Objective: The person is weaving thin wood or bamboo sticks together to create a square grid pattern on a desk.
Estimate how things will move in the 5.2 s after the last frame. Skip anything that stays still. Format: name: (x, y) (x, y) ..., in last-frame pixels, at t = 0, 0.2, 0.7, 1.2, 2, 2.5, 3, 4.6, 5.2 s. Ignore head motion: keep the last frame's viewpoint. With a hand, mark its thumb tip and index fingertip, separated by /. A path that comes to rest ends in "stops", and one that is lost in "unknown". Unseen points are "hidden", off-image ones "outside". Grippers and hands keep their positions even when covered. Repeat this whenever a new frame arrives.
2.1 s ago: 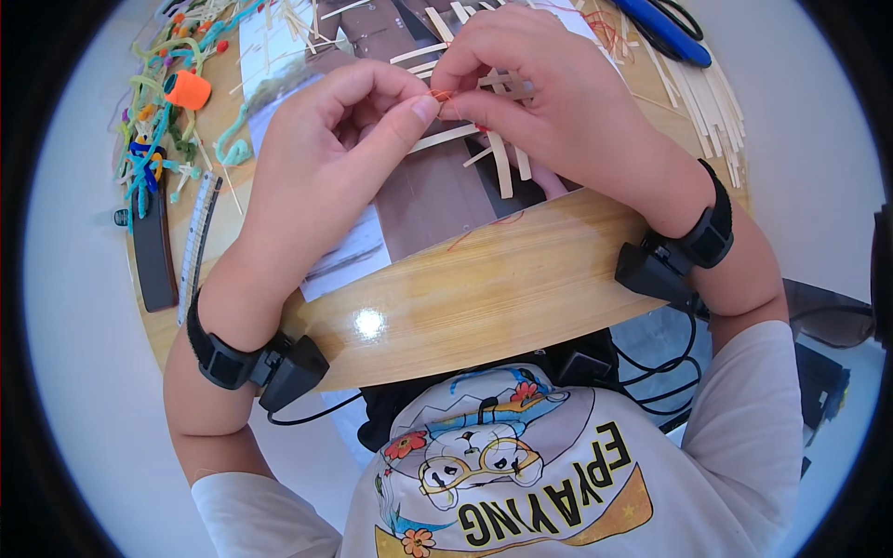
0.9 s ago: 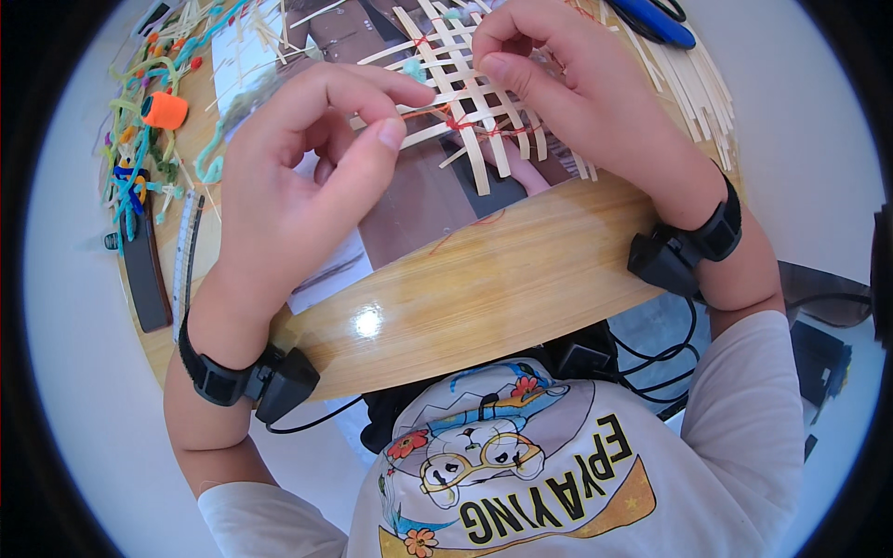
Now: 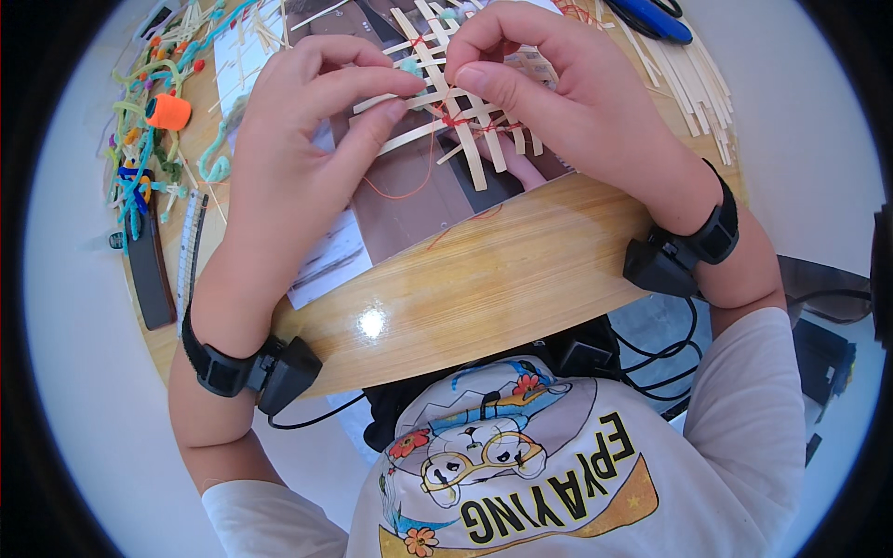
loose piece of orange thread: (434, 126) (437, 120) (433, 104) (416, 89) (363, 112) hidden hidden hidden hidden
left hand: (391, 106)/(405, 84) (400, 122)/(417, 91) (413, 110)/(412, 90) (386, 82)/(394, 68) (323, 60)/(347, 39) (66, 152)/(109, 159) unknown
right hand: (461, 80)/(456, 72) (456, 83)/(448, 71) (447, 93)/(441, 80) (439, 109)/(432, 88) (404, 153)/(387, 149) outside outside unknown

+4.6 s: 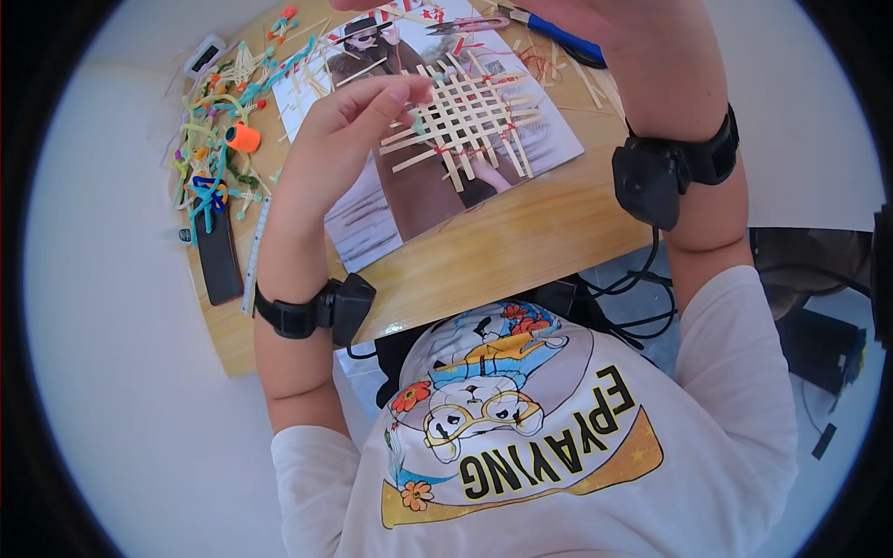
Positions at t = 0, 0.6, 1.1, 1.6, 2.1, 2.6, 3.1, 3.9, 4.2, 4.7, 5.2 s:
orange thread spool: (243, 138) (243, 138) (243, 138) (242, 137) (244, 134) (250, 125) (308, 88) (352, 97) (335, 92) (337, 99) (342, 98)
left hand: (390, 80)/(415, 78) (214, 103)/(224, 85) (242, 136)/(217, 123) (250, 138)/(231, 122) (244, 134)/(232, 119) (245, 121)/(234, 105) (285, 87)/(302, 52) (329, 102)/(337, 74) (300, 102)/(327, 80) (310, 100)/(328, 80) (321, 103)/(330, 83)

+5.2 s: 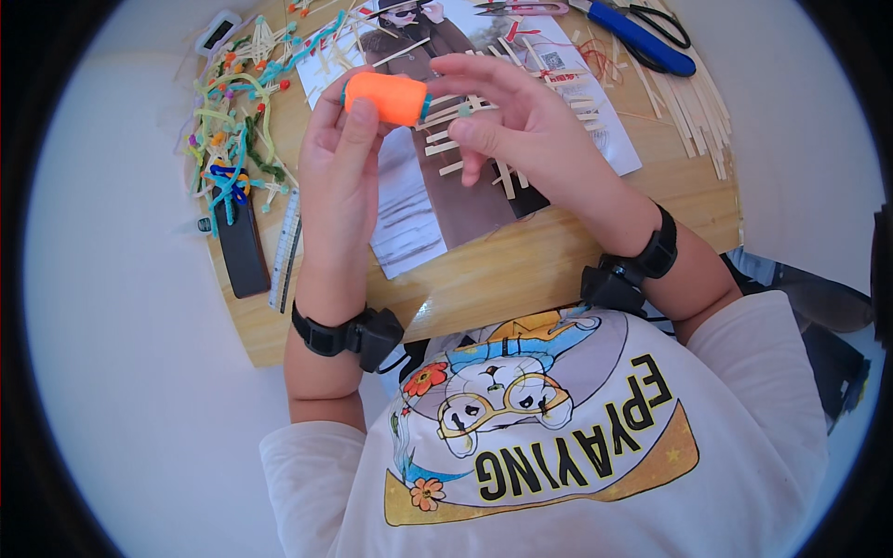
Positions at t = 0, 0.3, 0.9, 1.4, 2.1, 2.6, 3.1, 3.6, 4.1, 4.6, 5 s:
orange thread spool: (386, 99) (394, 103) (372, 119) (334, 134) (235, 145) (353, 137) (362, 142) (317, 138) (292, 131) (225, 138) (253, 117)
left hand: (359, 100)/(366, 69) (377, 101)/(379, 76) (357, 97)/(391, 80) (318, 102)/(343, 80) (217, 124)/(233, 98) (332, 98)/(368, 75) (346, 104)/(380, 76) (276, 104)/(328, 67) (256, 100)/(304, 71) (196, 126)/(228, 95) (228, 114)/(242, 88)
right hand: (455, 125)/(438, 81) (450, 140)/(434, 146) (513, 57)/(486, 72) (602, 3)/(584, 9) (768, 39)/(768, 36) (477, 74)/(456, 88) (506, 54)/(490, 66) outside/(579, 12) outside (747, 16)/(731, 4) (720, 9)/(708, 4)

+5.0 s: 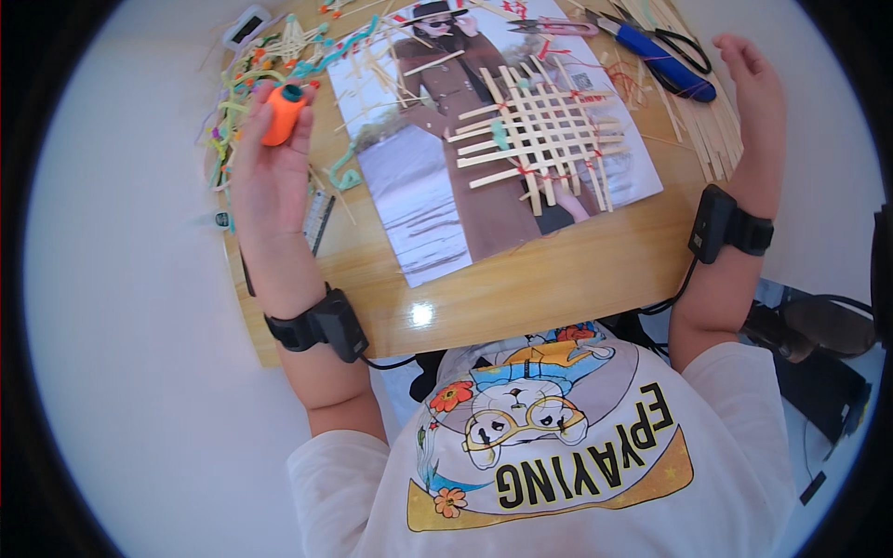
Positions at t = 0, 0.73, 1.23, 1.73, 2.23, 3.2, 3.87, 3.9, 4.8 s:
orange thread spool: (283, 114) (393, 128) (401, 132) (433, 165) (420, 164) (185, 223) (123, 345) (126, 341) (149, 325)
left hand: (259, 108)/(273, 84) (432, 145)/(404, 91) (404, 120)/(406, 88) (475, 133)/(461, 107) (435, 119)/(444, 120) (148, 194)/(154, 222) (96, 342)/(107, 359) (98, 338)/(109, 354) (130, 317)/(139, 329)
right hand: (740, 36)/(729, 30) (496, 77)/(470, 102) (516, 73)/(489, 83) (489, 110)/(448, 114) (484, 127)/(441, 95) (616, 56)/(593, 26) (624, 85)/(605, 69) (607, 84)/(587, 64) (414, 46)/(418, 60)

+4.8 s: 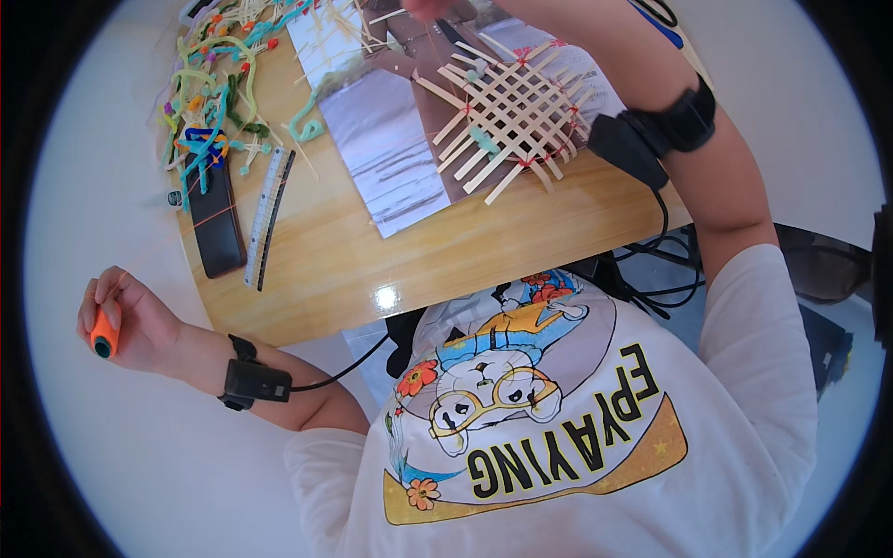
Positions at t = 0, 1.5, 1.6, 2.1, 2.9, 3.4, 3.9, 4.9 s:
orange thread spool: (105, 332) (174, 207) (173, 206) (176, 216) (139, 234) (87, 221) (218, 97) (381, 113)
left hand: (84, 325)/(94, 338) (144, 173)/(159, 182) (146, 171)/(163, 178) (155, 180)/(165, 192) (120, 203)/(127, 215) (71, 190)/(79, 200) (189, 27)/(221, 46) (398, 70)/(406, 86)

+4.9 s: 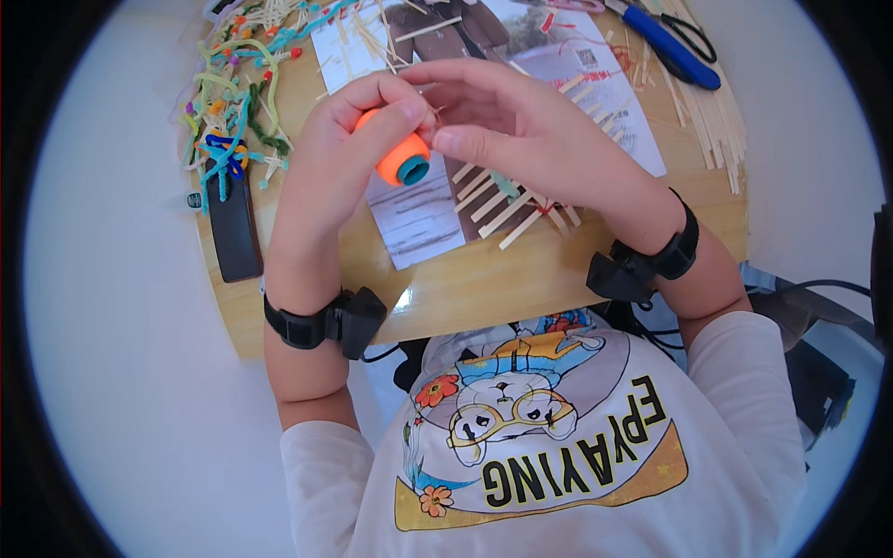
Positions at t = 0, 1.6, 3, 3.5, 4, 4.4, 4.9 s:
orange thread spool: (395, 151) (380, 125) (380, 113) (376, 112) (379, 113) (378, 106) (389, 115)
pink thread snips: (567, 3) hidden (561, 0) (543, 42) (517, 107) (487, 101) (504, 114)
left hand: (414, 107)/(422, 123) (369, 91)/(393, 76) (401, 128)/(398, 72) (391, 133)/(399, 69) (398, 137)/(400, 65) (402, 131)/(393, 46) (395, 91)/(394, 79)
right hand: (441, 142)/(410, 85) (482, 95)/(481, 90) (585, 1)/outside outside (533, 81)/(495, 99) (510, 94)/(486, 135) (516, 121)/(474, 134)

